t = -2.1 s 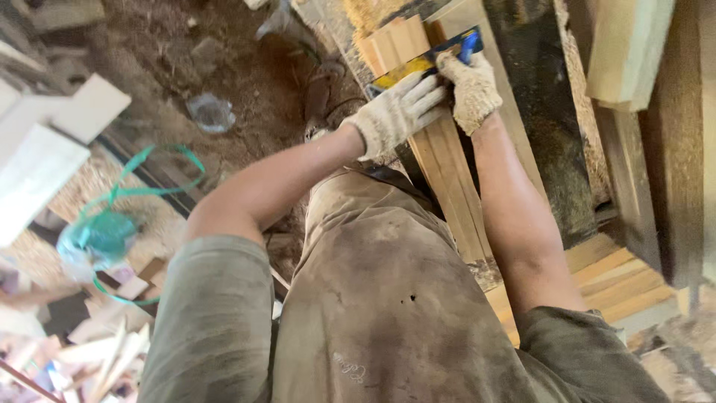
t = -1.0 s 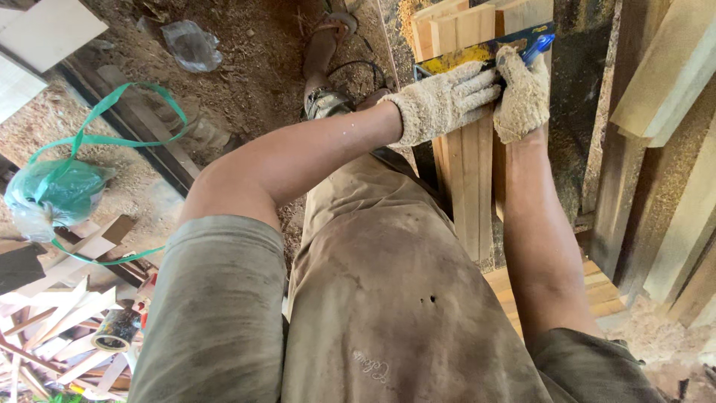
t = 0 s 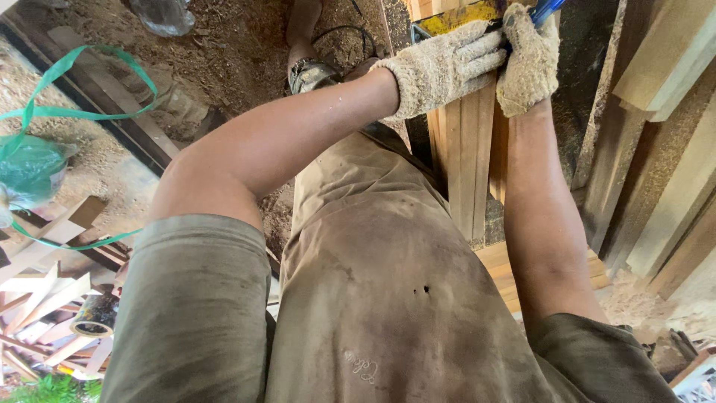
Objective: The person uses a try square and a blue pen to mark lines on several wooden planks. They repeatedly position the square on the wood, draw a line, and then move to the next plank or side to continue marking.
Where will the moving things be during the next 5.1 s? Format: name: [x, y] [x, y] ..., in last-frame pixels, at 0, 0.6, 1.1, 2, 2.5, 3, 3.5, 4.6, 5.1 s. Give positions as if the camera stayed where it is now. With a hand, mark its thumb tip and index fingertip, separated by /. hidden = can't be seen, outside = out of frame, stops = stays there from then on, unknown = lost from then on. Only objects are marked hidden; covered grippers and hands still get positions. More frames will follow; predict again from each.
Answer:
yellow and black try square: [468, 16] [467, 12] [471, 12] [427, 19] [454, 13] [470, 77] [533, 132] [457, 207] [507, 217]
blue pen: [546, 9] [548, 8] [548, 2] outside outside [551, 105] [547, 177] [465, 238] [466, 238]
bundle of short wooden planks: [463, 121] [463, 121] [463, 121] [463, 121] [463, 121] [463, 121] [463, 121] [457, 144] [463, 156]
stack of short wooden planks: [499, 140] [499, 140] [499, 140] [499, 140] [528, 109] stops
left hand: [459, 80]/[493, 71] [455, 80]/[490, 70] [456, 82]/[488, 72] [446, 83]/[485, 69] [438, 95]/[485, 71] [481, 155]/[491, 133] [495, 162]/[544, 130] [442, 69]/[474, 59] [431, 94]/[511, 28]
right hand: [515, 12]/[521, 2] [514, 13]/outside [512, 11]/outside outside outside [480, 122]/[491, 99] [508, 157]/[531, 143] [457, 228]/[455, 229] [502, 219]/[518, 228]

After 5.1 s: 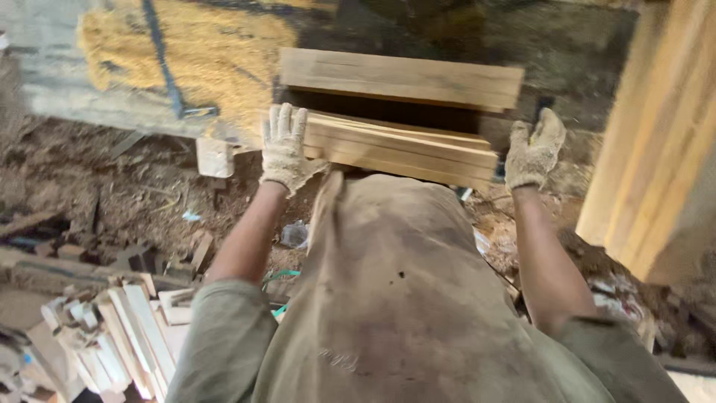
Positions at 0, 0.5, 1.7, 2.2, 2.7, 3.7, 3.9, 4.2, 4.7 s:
yellow and black try square: [544, 106] [536, 139] stops
bundle of short wooden planks: [389, 149] [373, 145] [362, 135] [381, 144] [369, 141] [386, 152] [363, 151] [364, 157] [374, 163]
left hand: [321, 161]/[296, 107] [271, 142]/[270, 135] [259, 158]/[261, 155] [267, 109]/[287, 117] [261, 94]/[281, 102] [285, 129]/[289, 134] [277, 130]/[282, 134] [275, 135]/[279, 138] [276, 148]/[276, 145]
right hand: [509, 125]/[540, 109] [342, 170]/[333, 126] [371, 152]/[372, 107] [458, 156]/[502, 156] [484, 145]/[486, 147] [469, 0]/[469, 16] [472, 5]/[475, 18] [490, 35]/[493, 42] [487, 35]/[491, 40]

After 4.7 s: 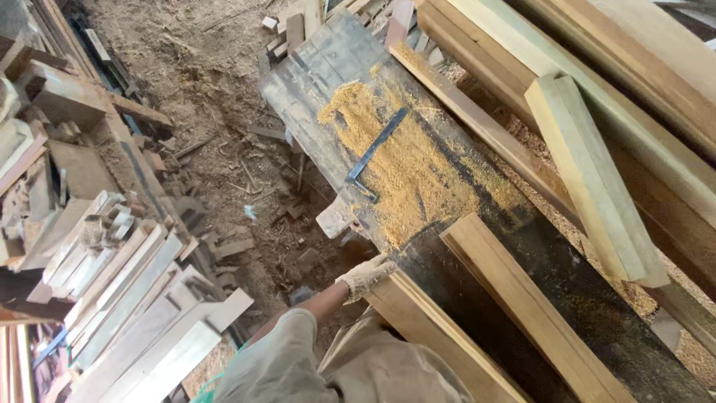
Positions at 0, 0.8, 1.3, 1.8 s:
bundle of short wooden planks: [450, 341] [463, 348] [479, 345] [536, 352]
left hand: [396, 265]/[389, 255] [399, 286]/[384, 262] [452, 286]/[450, 243] [482, 246]/[484, 218]
right hand: [626, 352]/[619, 350] outside outside outside

